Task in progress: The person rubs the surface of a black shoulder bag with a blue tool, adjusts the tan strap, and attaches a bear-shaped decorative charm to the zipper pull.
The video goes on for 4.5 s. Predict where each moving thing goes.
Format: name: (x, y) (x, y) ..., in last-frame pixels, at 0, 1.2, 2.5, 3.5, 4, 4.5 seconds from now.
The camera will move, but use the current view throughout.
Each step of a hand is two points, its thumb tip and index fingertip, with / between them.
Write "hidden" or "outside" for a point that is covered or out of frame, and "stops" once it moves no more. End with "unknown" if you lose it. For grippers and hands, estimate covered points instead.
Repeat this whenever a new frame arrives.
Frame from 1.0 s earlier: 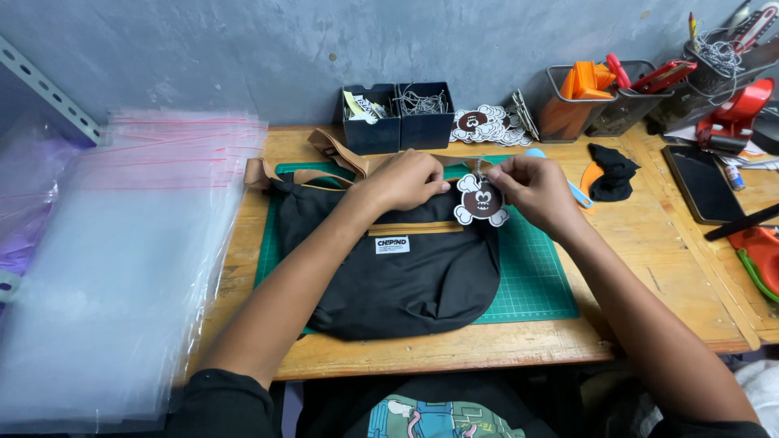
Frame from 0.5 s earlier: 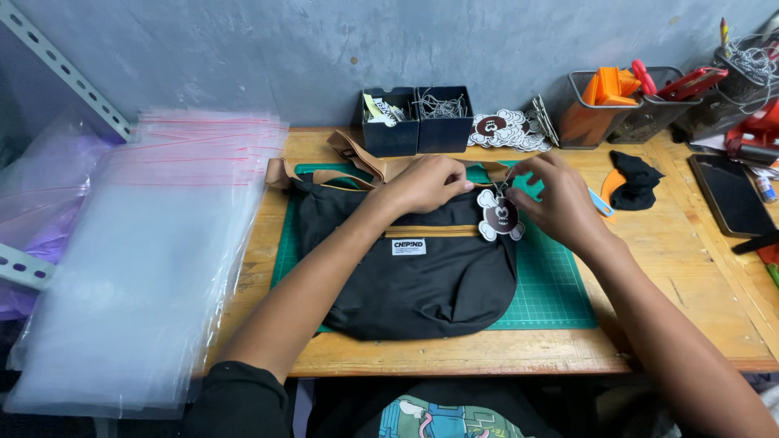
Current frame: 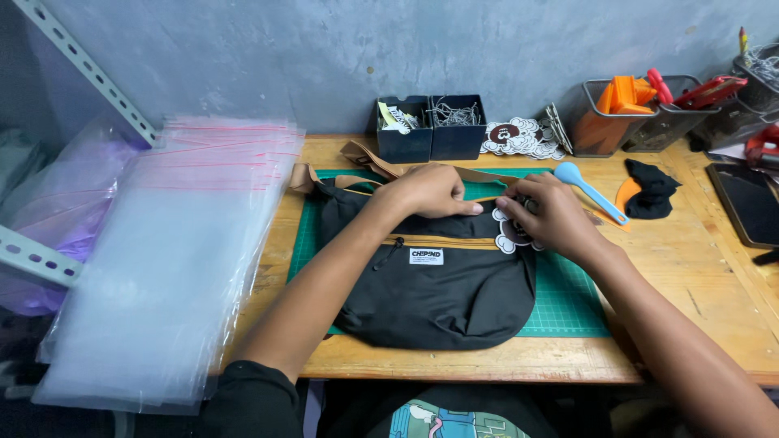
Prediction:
black shoulder bag with tan strap: (426, 268) (428, 290) (423, 288) (422, 290) (419, 290) (431, 288)
left hand: (474, 211)/(450, 213) (363, 200)/(358, 194) (309, 189)/(295, 183) (318, 167)/(319, 137) (323, 146)/(315, 125) (298, 139)/(295, 138)
right hand: (500, 204)/(505, 201) (463, 211)/(476, 214) (503, 175)/(496, 164) (402, 179)/(400, 159) (369, 167)/(371, 165) (466, 165)/(465, 172)

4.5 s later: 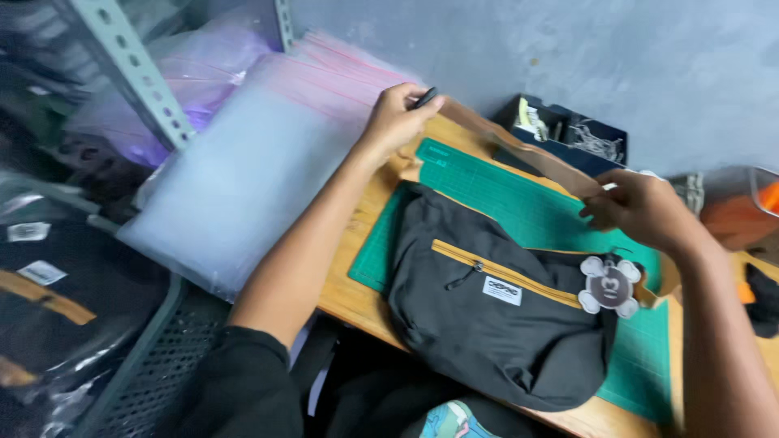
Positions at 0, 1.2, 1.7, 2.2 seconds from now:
black shoulder bag with tan strap: (499, 298) (481, 296) (495, 298) (507, 303)
left hand: (439, 98)/(432, 97) (476, 159)/(490, 132) (527, 176)/(532, 171) (535, 189)/(551, 182)
right hand: (593, 198)/(586, 203) (581, 186)/(575, 172) (569, 179)/(553, 171) (575, 185)/(573, 171)

